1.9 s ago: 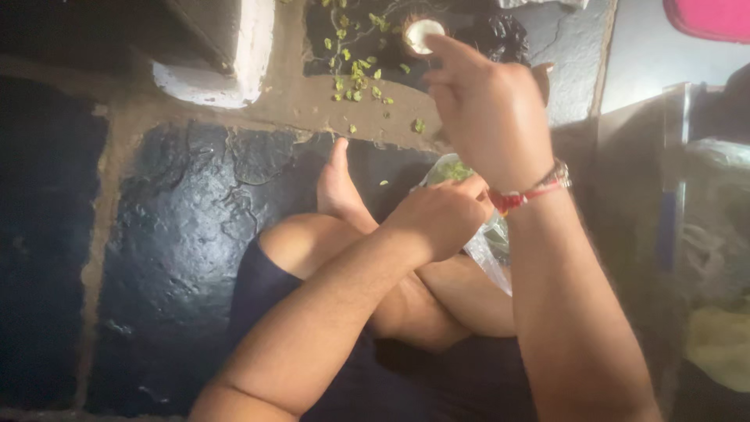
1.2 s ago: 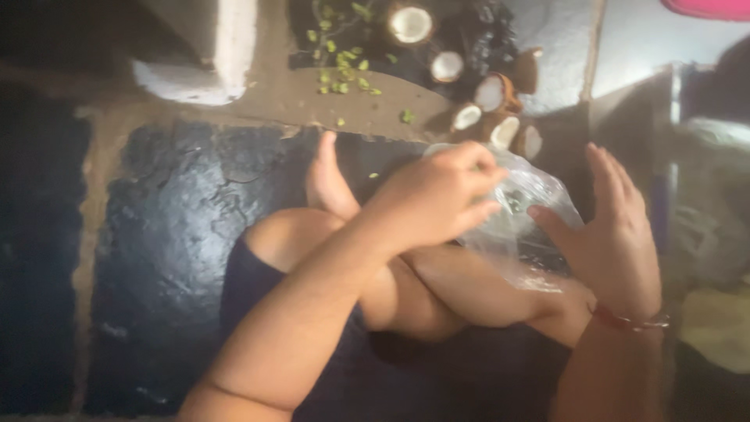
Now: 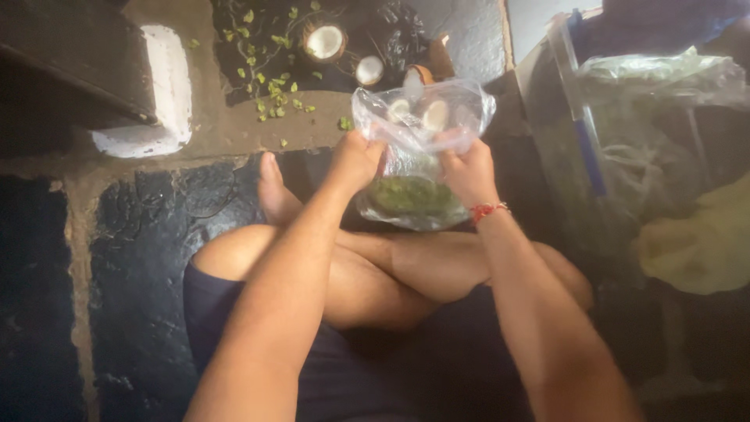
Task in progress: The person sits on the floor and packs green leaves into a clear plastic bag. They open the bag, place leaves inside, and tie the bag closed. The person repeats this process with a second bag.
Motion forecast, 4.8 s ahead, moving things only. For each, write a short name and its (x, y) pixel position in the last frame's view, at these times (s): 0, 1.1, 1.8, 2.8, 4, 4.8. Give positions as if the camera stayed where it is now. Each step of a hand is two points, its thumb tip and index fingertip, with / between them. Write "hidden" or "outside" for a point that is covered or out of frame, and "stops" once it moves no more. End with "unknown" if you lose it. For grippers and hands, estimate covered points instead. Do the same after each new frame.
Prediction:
clear plastic bag of green leaves: (418, 152) (424, 146) (422, 140) (420, 148) (412, 157) (418, 168)
left hand: (384, 139)/(386, 138) (367, 100)/(350, 90) (350, 114)/(359, 67) (363, 124)/(356, 76) (347, 128)/(346, 92) (340, 104)/(374, 113)
right hand: (439, 144)/(437, 143) (494, 118)/(511, 118) (496, 138)/(510, 99) (504, 141)/(515, 103) (480, 146)/(495, 113) (549, 147)/(500, 133)

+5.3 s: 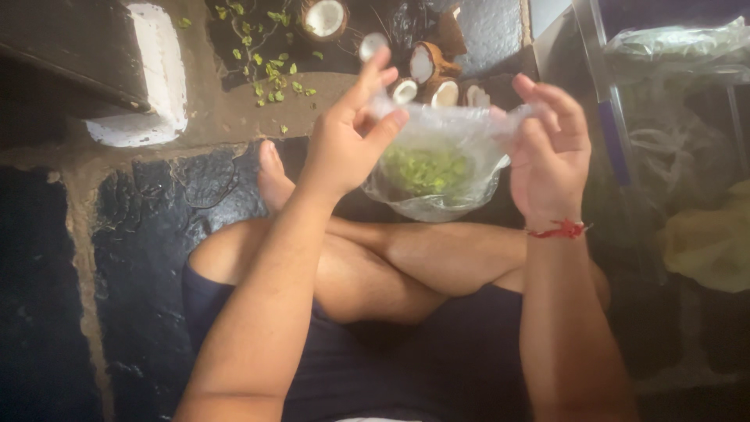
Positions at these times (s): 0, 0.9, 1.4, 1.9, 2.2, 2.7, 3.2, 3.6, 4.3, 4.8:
clear plastic bag of green leaves: (436, 152) (434, 168) (441, 184) (430, 181) (469, 186) (446, 202) (457, 202) (457, 217) (445, 224) (438, 217)
left hand: (404, 117)/(383, 57) (406, 193)/(405, 182) (409, 185)/(410, 171) (397, 138)/(413, 113) (422, 166)/(439, 148) (473, 162)/(488, 124) (466, 199)/(464, 148) (457, 179)/(459, 139) (378, 188)/(431, 146) (412, 188)/(435, 192)
right hand: (529, 123)/(539, 87) (481, 196)/(475, 174) (506, 247)/(498, 236) (470, 256)/(466, 234) (433, 187)/(422, 171) (499, 172)/(481, 154) (567, 195)/(525, 153) (567, 238)/(574, 226) (431, 218)/(430, 204) (421, 280)/(423, 250)

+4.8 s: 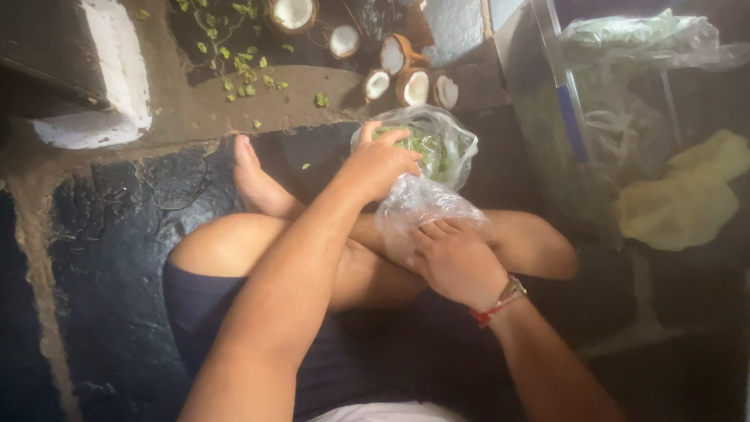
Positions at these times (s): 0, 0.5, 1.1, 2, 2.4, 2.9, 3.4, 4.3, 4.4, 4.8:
clear plastic bag of green leaves: (422, 199) (432, 196) (432, 194) (425, 191) (427, 157) (423, 152) (420, 146) (414, 135) (413, 136) (420, 134)
left hand: (393, 173)/(416, 176) (400, 181)/(418, 166) (399, 173)/(424, 175) (411, 164)/(380, 129) (354, 133)/(361, 109) (344, 140)/(343, 129) (351, 142)/(343, 122) (326, 89)/(304, 113) (335, 94)/(319, 100) (359, 139)/(361, 126)
right hand: (412, 261)/(412, 232) (468, 220)/(451, 219) (483, 227)/(472, 232) (469, 195)/(484, 166) (508, 151)/(520, 123) (546, 167)/(554, 147) (537, 179)/(538, 158) (500, 136)/(509, 122) (495, 139)/(506, 118) (481, 136)/(524, 94)

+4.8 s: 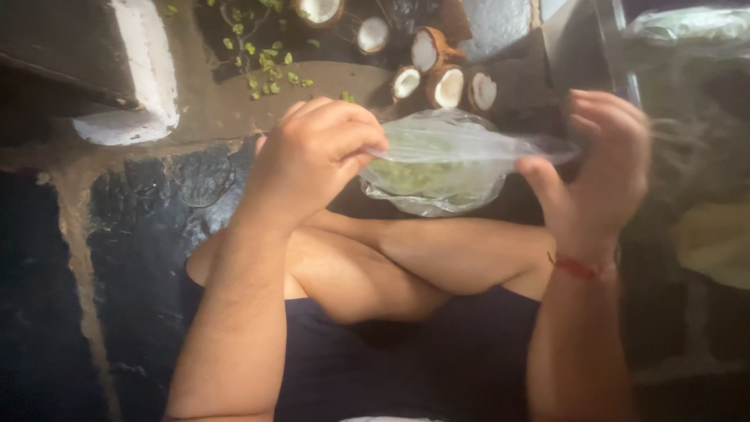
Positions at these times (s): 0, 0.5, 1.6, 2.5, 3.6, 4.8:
clear plastic bag of green leaves: (443, 155) (440, 153) (448, 149) (435, 150) (424, 157) (422, 160)
left hand: (377, 156)/(378, 144) (385, 156)/(364, 153) (380, 167)/(381, 158) (402, 150)/(379, 154) stops
right hand: (514, 159)/(572, 111) (398, 187)/(416, 184) (409, 176)/(408, 166) (423, 184)/(427, 180) (433, 183)/(433, 183) (431, 183)/(442, 149)

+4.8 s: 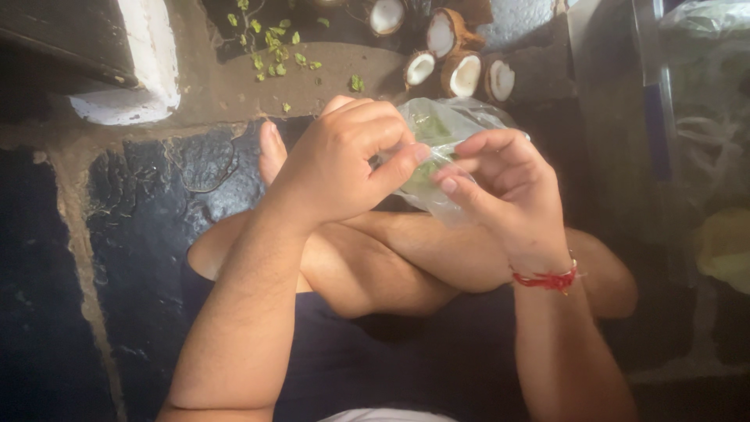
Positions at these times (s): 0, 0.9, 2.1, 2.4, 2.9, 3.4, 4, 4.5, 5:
clear plastic bag of green leaves: (443, 158) (449, 156) (455, 163) (466, 169) (471, 163) (468, 152) (457, 162) (459, 140) (457, 153)
left hand: (423, 152)/(400, 154) (393, 148)/(392, 131) (364, 132)/(333, 131) (380, 121)/(374, 161) (386, 93)/(416, 99) (407, 130)/(408, 101) (413, 109)/(414, 135) (428, 112)/(436, 76) (411, 121)/(399, 112)
right hand: (451, 184)/(464, 147) (510, 192)/(519, 173) (583, 158)/(599, 158) (655, 157)/(606, 183) (725, 178)/(639, 192) (566, 141)/(599, 109) (570, 117)/(555, 147) (549, 120)/(570, 120) (554, 134)/(559, 150)

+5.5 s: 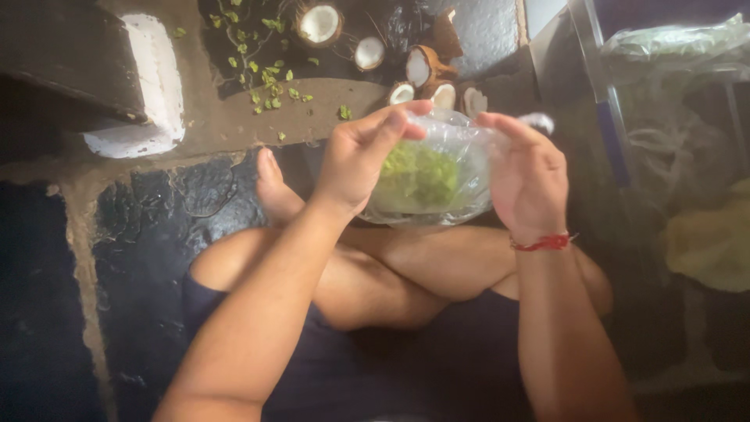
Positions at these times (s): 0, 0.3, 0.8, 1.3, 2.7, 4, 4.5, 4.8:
left hand: (405, 121)/(421, 124) (431, 158)/(430, 113) (422, 165)/(418, 108) (406, 176)/(415, 129) (383, 139)/(404, 99) (381, 124)/(393, 111) (391, 120)/(381, 121) (400, 106)/(386, 134)
right hand: (532, 144)/(499, 115) (419, 188)/(441, 111) (405, 200)/(422, 114) (404, 203)/(416, 121) (472, 157)/(471, 116) (460, 166)/(465, 128) (486, 141)/(492, 172) (533, 114)/(495, 149)

